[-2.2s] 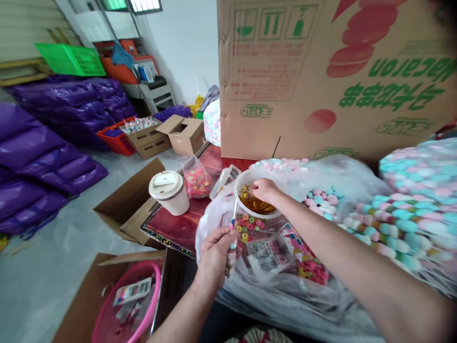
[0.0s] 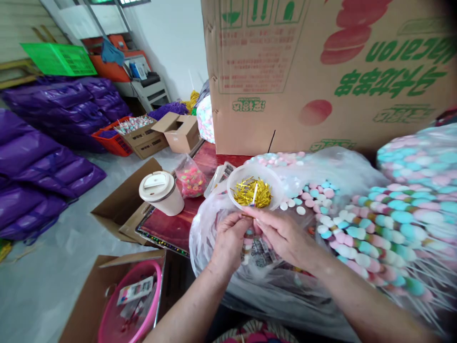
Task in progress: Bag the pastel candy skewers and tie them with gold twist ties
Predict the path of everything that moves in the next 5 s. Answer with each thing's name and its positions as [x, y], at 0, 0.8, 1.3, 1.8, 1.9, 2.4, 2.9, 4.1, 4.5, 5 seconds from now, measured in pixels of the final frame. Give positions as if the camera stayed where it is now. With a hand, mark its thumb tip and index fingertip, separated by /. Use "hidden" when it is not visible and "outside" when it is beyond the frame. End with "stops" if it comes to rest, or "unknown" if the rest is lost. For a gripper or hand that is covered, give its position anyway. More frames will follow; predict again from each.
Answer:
bagged pastel candy skewer: [248, 240] [269, 294] [259, 315] [300, 267] [299, 256] outside hidden hidden hidden hidden
gold twist tie: [248, 216] [281, 271] [288, 277] [294, 283] [295, 275] hidden hidden hidden hidden hidden
clear printed candy bag: hidden hidden hidden hidden hidden hidden [300, 237] [331, 269] [319, 259] [327, 270]
left hand: [252, 217]/[253, 223] [282, 278]/[280, 261] [222, 223]/[268, 237] [296, 271]/[294, 275] [311, 278]/[304, 274] [300, 256]/[291, 240] [271, 239]/[263, 227] [316, 267]/[305, 272] [305, 251]/[299, 262] [310, 261]/[301, 273]
right hand: [261, 218]/[242, 205] [283, 280]/[284, 296] [284, 302]/[280, 305] [303, 285]/[294, 292] [295, 283]/[294, 307] outside [356, 290]/[345, 268] [354, 258]/[360, 285] outside/[441, 297] outside/[444, 314]

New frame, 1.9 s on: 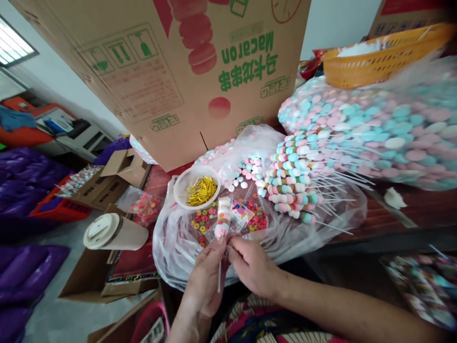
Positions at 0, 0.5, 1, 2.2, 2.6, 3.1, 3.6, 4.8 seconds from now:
bagged pastel candy skewer: [223, 227] [449, 259] hidden hidden hidden hidden hidden hidden
clear printed candy bag: hidden hidden [236, 211] [256, 222] [242, 220] [241, 225] [246, 230] [245, 238]
pastel candy skewer: hidden hidden hidden hidden [303, 215] [281, 218] [277, 222] [251, 237]
left hand: [225, 238]/[230, 238] [243, 224]/[234, 217] [227, 224]/[220, 218] [247, 227]/[244, 235] [229, 221]/[233, 231] [226, 227]/[229, 238] [236, 227]/[234, 244] [251, 243]/[257, 240]
right hand: [225, 248]/[231, 264] [418, 266]/[423, 266] [258, 228]/[254, 217] [263, 207]/[275, 222] [331, 201]/[323, 200] [320, 213]/[300, 213] [313, 215]/[293, 217] [266, 219]/[268, 227]

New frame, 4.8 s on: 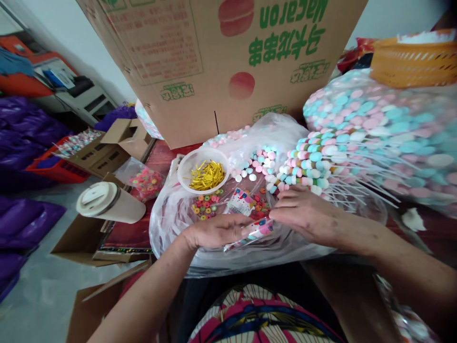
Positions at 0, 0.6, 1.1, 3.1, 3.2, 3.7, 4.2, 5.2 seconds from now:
clear printed candy bag: [251, 232] [237, 222] [222, 246] [200, 221] [205, 225] [201, 256] [219, 239] [241, 209]
pastel candy skewer: [257, 232] [240, 220] [226, 240] [205, 220] [210, 224] [207, 254] [224, 237] [238, 207]
gold twist tie: hidden hidden hidden [194, 211] [201, 214] [208, 228] [225, 217] [240, 242]
left hand: [261, 240]/[264, 236] [238, 214]/[238, 227] [237, 236]/[236, 245] [203, 214]/[209, 218] [204, 217]/[213, 224] [207, 230]/[213, 232] [218, 227]/[210, 211] [244, 235]/[246, 229]
right hand: [279, 217]/[279, 225] [250, 215]/[248, 203] [234, 221]/[237, 232] [201, 215]/[181, 200] [208, 214]/[191, 193] [204, 236]/[208, 244] [231, 225]/[236, 240] [233, 241]/[241, 262]

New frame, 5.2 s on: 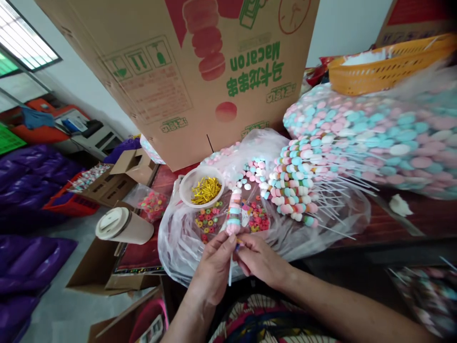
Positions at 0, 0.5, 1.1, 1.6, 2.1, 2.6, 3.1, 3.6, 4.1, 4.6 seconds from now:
clear printed candy bag: hidden hidden [236, 225] [245, 235] [248, 225] [254, 225] [253, 228] [256, 234] [257, 241] [259, 246]
pastel candy skewer: hidden hidden hidden hidden [304, 219] [303, 219] [287, 218] [281, 223] [274, 234] [263, 245]
left hand: [237, 236]/[240, 232] [270, 242]/[267, 251] [231, 217]/[234, 221] [244, 242]/[239, 245] [239, 233]/[241, 242] [243, 233]/[249, 238] [239, 236]/[247, 242] [240, 240]/[242, 254] [267, 262]/[261, 242] [277, 267]/[273, 245]

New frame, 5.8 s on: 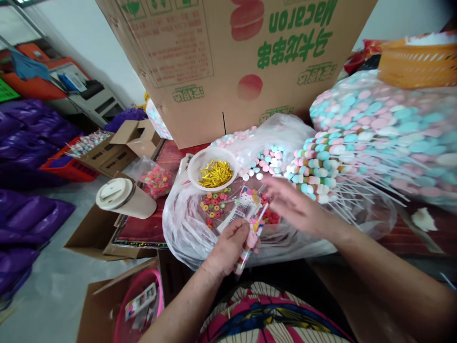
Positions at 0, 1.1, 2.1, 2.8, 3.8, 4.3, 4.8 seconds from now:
clear printed candy bag: [248, 244] [237, 240] [229, 255] hidden [206, 220] [217, 223] [223, 225]
pastel candy skewer: [250, 239] [238, 240] [231, 255] hidden [210, 220] [219, 223] [225, 225]
gold twist tie: hidden hidden hidden [209, 169] [210, 191] [217, 200] [219, 209]
left hand: [252, 222]/[252, 234] [247, 220]/[236, 205] [244, 234]/[244, 241] unknown
right hand: [272, 212]/[259, 190] [244, 221]/[246, 224] [248, 229]/[238, 230] [210, 173]/[213, 180] [218, 202]/[215, 205] [224, 200]/[229, 207] [225, 211]/[232, 218]

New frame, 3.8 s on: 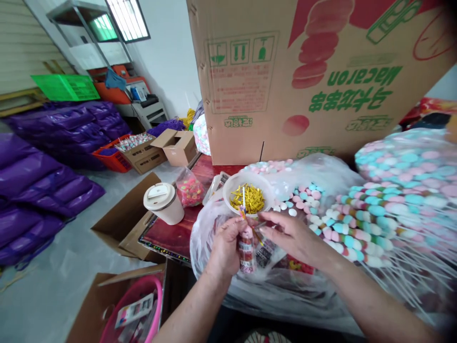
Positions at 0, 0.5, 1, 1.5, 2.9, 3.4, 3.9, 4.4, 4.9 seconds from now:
clear printed candy bag: [246, 248] [255, 254] [260, 257] [264, 292] [304, 285] [388, 295] hidden hidden hidden
pastel candy skewer: [246, 248] [255, 254] [260, 257] [264, 292] [304, 285] [388, 295] hidden hidden hidden
gold twist tie: [251, 216] [258, 228] [257, 239] [274, 270] hidden hidden hidden hidden hidden
clear printed candy bag: hidden hidden hidden hidden hidden hidden [274, 245] [302, 268] [321, 288]
left hand: [249, 224]/[252, 224] [259, 227]/[260, 230] [263, 247]/[267, 259] [273, 272]/[276, 275] [282, 280]/[278, 262] [345, 311]/[333, 309] [274, 232]/[275, 235] [301, 275]/[291, 271] [319, 289]/[306, 292]
right hand: [259, 231]/[253, 232] [266, 230]/[267, 238] [265, 243]/[271, 252] [275, 275]/[280, 289] [301, 278]/[295, 295] [362, 305]/[341, 286] unknown

